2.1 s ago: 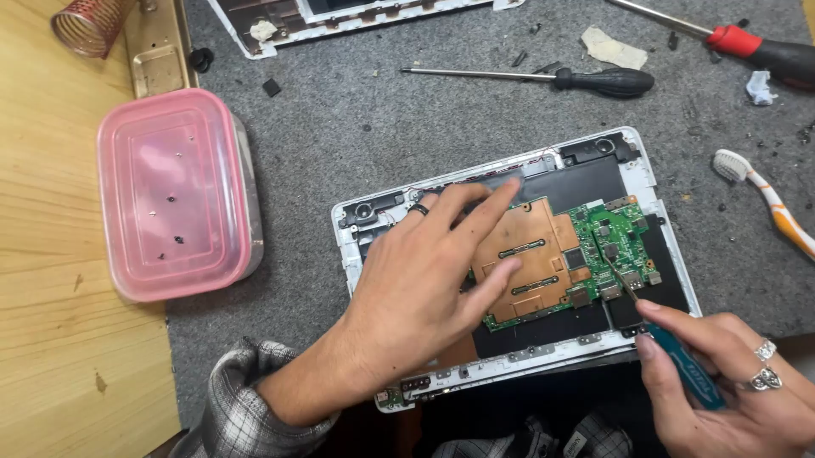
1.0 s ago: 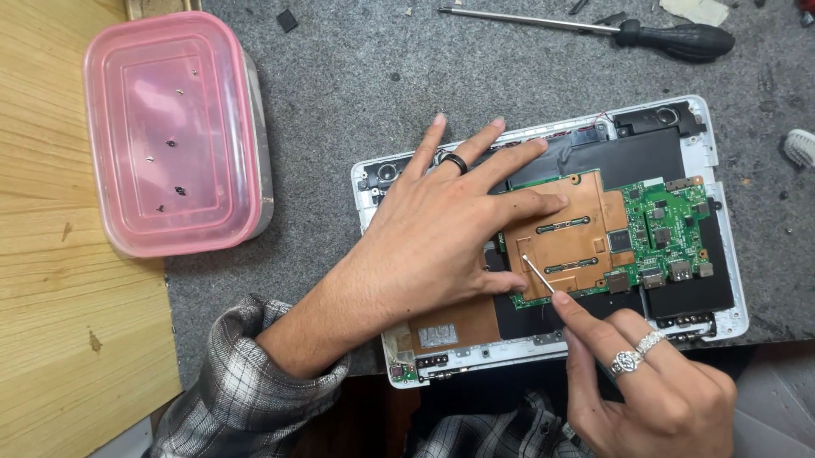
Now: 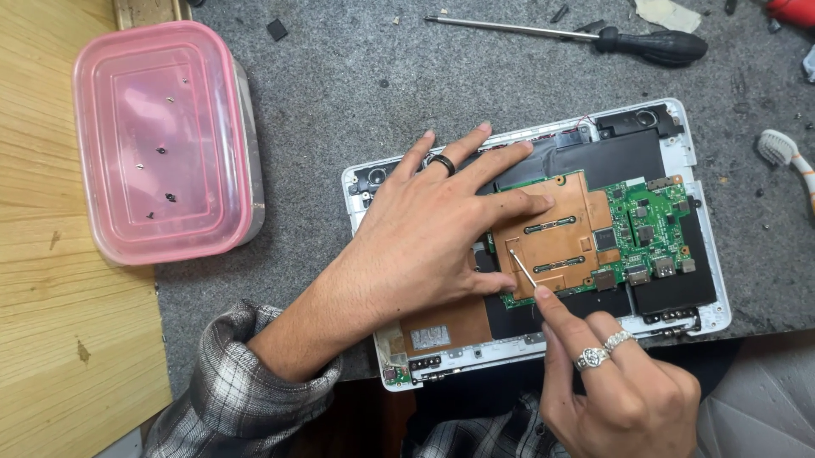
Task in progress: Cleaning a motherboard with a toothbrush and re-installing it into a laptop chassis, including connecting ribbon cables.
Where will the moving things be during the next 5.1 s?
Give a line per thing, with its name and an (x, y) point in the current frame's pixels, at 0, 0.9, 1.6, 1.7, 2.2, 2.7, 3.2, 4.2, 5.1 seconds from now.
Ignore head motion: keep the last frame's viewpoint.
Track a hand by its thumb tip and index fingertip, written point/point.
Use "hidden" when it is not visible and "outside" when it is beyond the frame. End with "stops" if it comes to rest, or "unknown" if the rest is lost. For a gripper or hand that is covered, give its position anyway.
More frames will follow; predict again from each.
green motherboard with copper shield: (583, 237) (584, 236) (585, 236) (585, 236) (596, 237) (605, 237) (597, 240) stops
small teal screwdriver: (558, 308) (554, 319) (559, 310) (561, 293) (732, 285) (694, 343) (621, 348) (627, 342) (640, 334)
left hand: (509, 296)/(544, 201) (505, 297)/(542, 200) (510, 297)/(542, 201) (518, 297)/(541, 186) (539, 293)/(536, 173) (545, 295)/(575, 180) (535, 311)/(582, 228) (529, 308)/(572, 230) (531, 310)/(575, 227)
right hand: (555, 312)/(546, 284) (554, 321)/(547, 291) (565, 313)/(552, 284) (560, 299)/(552, 269) (721, 284)/(739, 247) (696, 339)/(703, 318) (619, 342)/(606, 323) (627, 341)/(617, 318) (648, 332)/(632, 306)

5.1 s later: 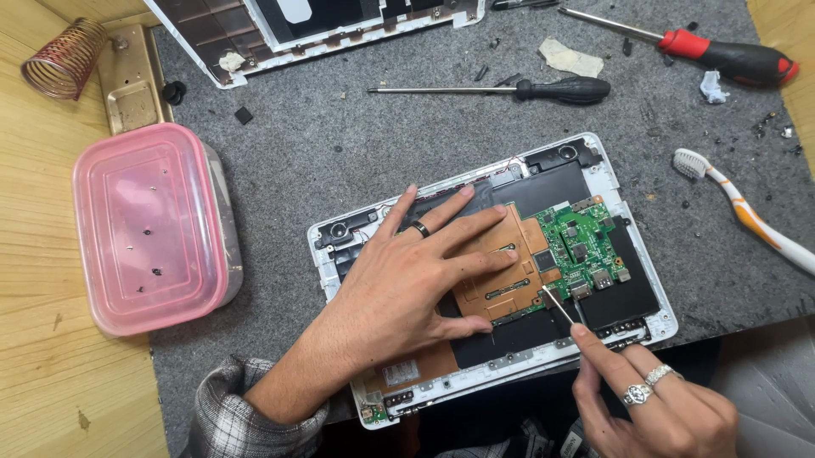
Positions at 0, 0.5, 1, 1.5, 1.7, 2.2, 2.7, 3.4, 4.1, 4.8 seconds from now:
small teal screwdriver: (590, 347) (585, 340) (587, 342) (588, 341) (589, 339) (585, 336) (581, 328) (578, 330) (565, 291) (582, 273)
left hand: (488, 335)/(514, 255) (485, 336)/(513, 257) (486, 336)/(511, 257) (485, 336)/(510, 257) (485, 336)/(510, 257) (487, 336)/(512, 257) (485, 335)/(512, 253) (487, 334)/(511, 255) (486, 335)/(493, 257) (486, 335)/(490, 261)
right hand: (599, 345)/(577, 322) (589, 336)/(576, 317) (596, 334)/(575, 318) (602, 338)/(578, 318) (600, 339)/(577, 315) (589, 336)/(576, 314) (588, 327)/(573, 307) (581, 328)/(568, 309) (570, 294)/(552, 263) (583, 271)/(569, 249)

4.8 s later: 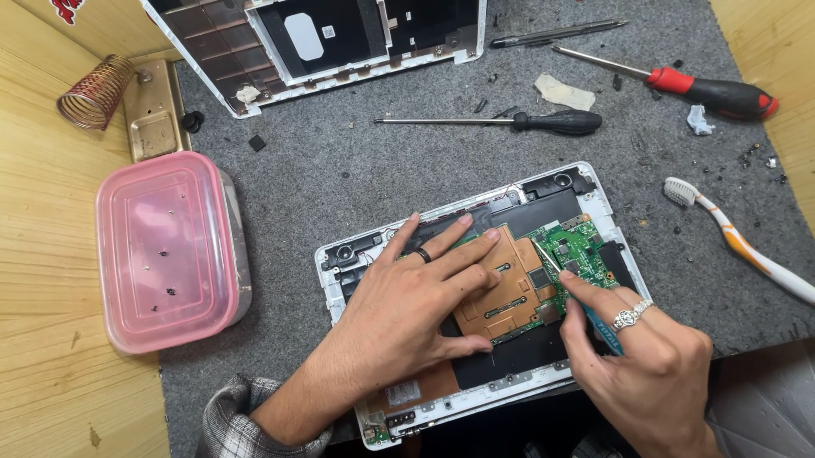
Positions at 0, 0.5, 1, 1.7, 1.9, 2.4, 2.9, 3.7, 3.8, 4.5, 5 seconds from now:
right hand: (579, 294)/(564, 272) (571, 293)/(562, 274) (571, 299)/(559, 278) (562, 293)/(553, 269) (560, 292)/(552, 268) (566, 290)/(557, 269) stops

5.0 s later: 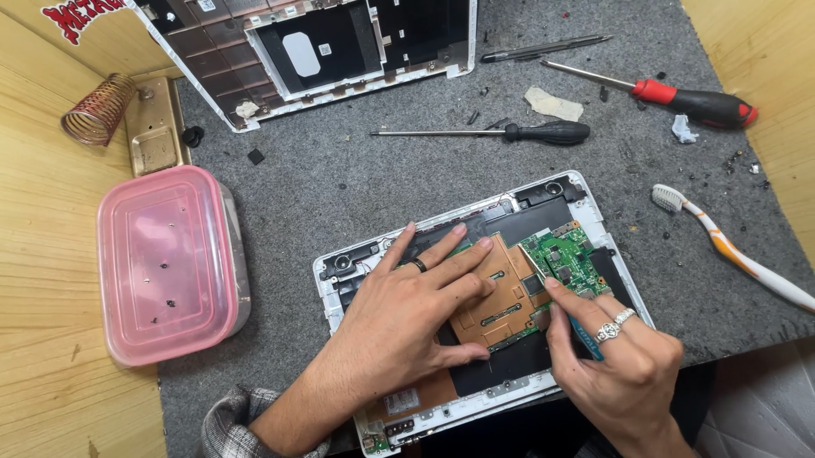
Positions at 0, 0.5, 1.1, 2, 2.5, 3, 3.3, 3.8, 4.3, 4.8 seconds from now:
green motherboard with copper shield: (521, 288) (522, 288) (519, 289) (517, 286) (516, 284) (515, 282) (518, 281) (495, 264) (440, 226) (370, 159)
small teal screwdriver: (562, 303) (560, 302) (549, 295) (542, 289) (538, 282) (664, 280) (685, 275) (659, 282) stops
white and orange toothbrush: (717, 237) (717, 237) (717, 237) (717, 237) (717, 237) (717, 237) (717, 237) (717, 237) (732, 199) (439, 109)
left hand: (483, 363)/(485, 291) (484, 363)/(487, 290) (488, 359)/(487, 289) (485, 358)/(483, 291) (487, 359)/(484, 286) (490, 323)/(442, 218) (488, 321)/(452, 232) (465, 289)/(438, 204) (389, 214)/(378, 181) (319, 171)/(305, 159)
right hand: (559, 295)/(551, 278) (557, 296)/(550, 280) (543, 294)/(530, 274) (533, 288)/(521, 262) (538, 283)/(527, 263) (663, 279)/(667, 253) (683, 283)/(695, 256) (693, 273)/(708, 237) (702, 226)/(706, 194) (524, 117)/(447, 102)

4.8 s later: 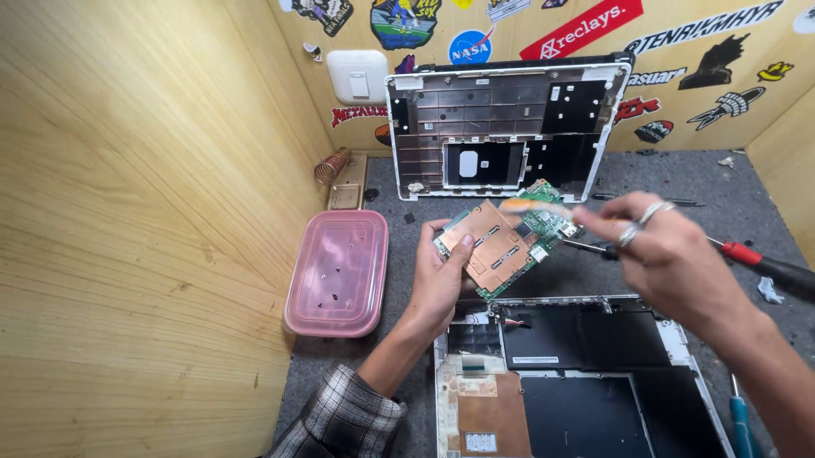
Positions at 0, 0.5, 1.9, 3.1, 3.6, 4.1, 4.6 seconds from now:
green motherboard with copper shield: (507, 238) (499, 222) (528, 239) (527, 247) (531, 245) (531, 244) (528, 250)
white and orange toothbrush: (576, 216) (613, 196) (578, 252) (635, 212) (592, 242) (604, 232) (612, 225)
left hand: (470, 236)/(459, 227) (481, 237)/(466, 235) (506, 265)/(507, 261) (503, 268)/(517, 240) (521, 265)/(524, 243) stops
right hand: (634, 238)/(576, 214) (637, 215)/(612, 194) (615, 252)/(579, 236) (644, 227)/(622, 207) (622, 242)/(591, 227) (618, 239)/(594, 222) (624, 236)/(601, 221)

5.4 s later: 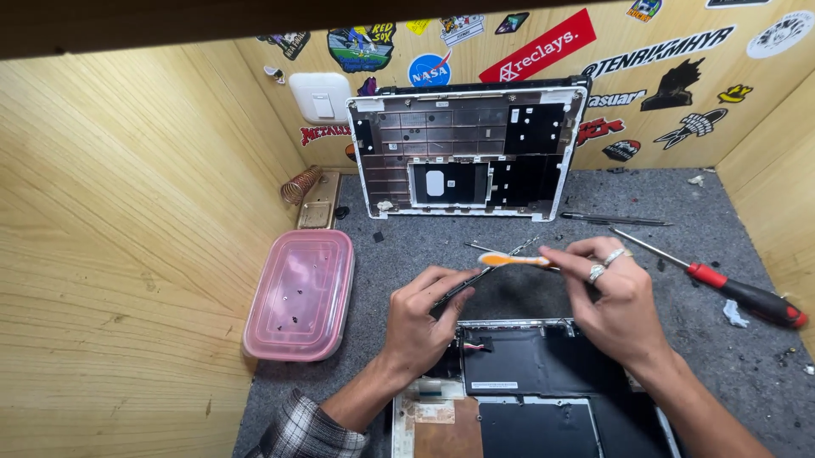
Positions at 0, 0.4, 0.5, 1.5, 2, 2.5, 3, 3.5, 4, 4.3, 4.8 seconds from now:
white and orange toothbrush: (548, 262) (516, 283) (535, 269) (566, 256) (550, 259) (525, 279) (542, 261) (548, 262) (535, 270) (523, 281) (557, 261)
right hand: (565, 272)/(542, 253) (555, 286)/(516, 270) (567, 275)/(534, 259) (582, 261)/(560, 246) (575, 264)/(548, 247) (559, 273)/(528, 258) (559, 269)/(544, 256) (557, 273)/(543, 256) (546, 272)/(535, 262) (535, 277)/(525, 271) (559, 264)/(549, 258)

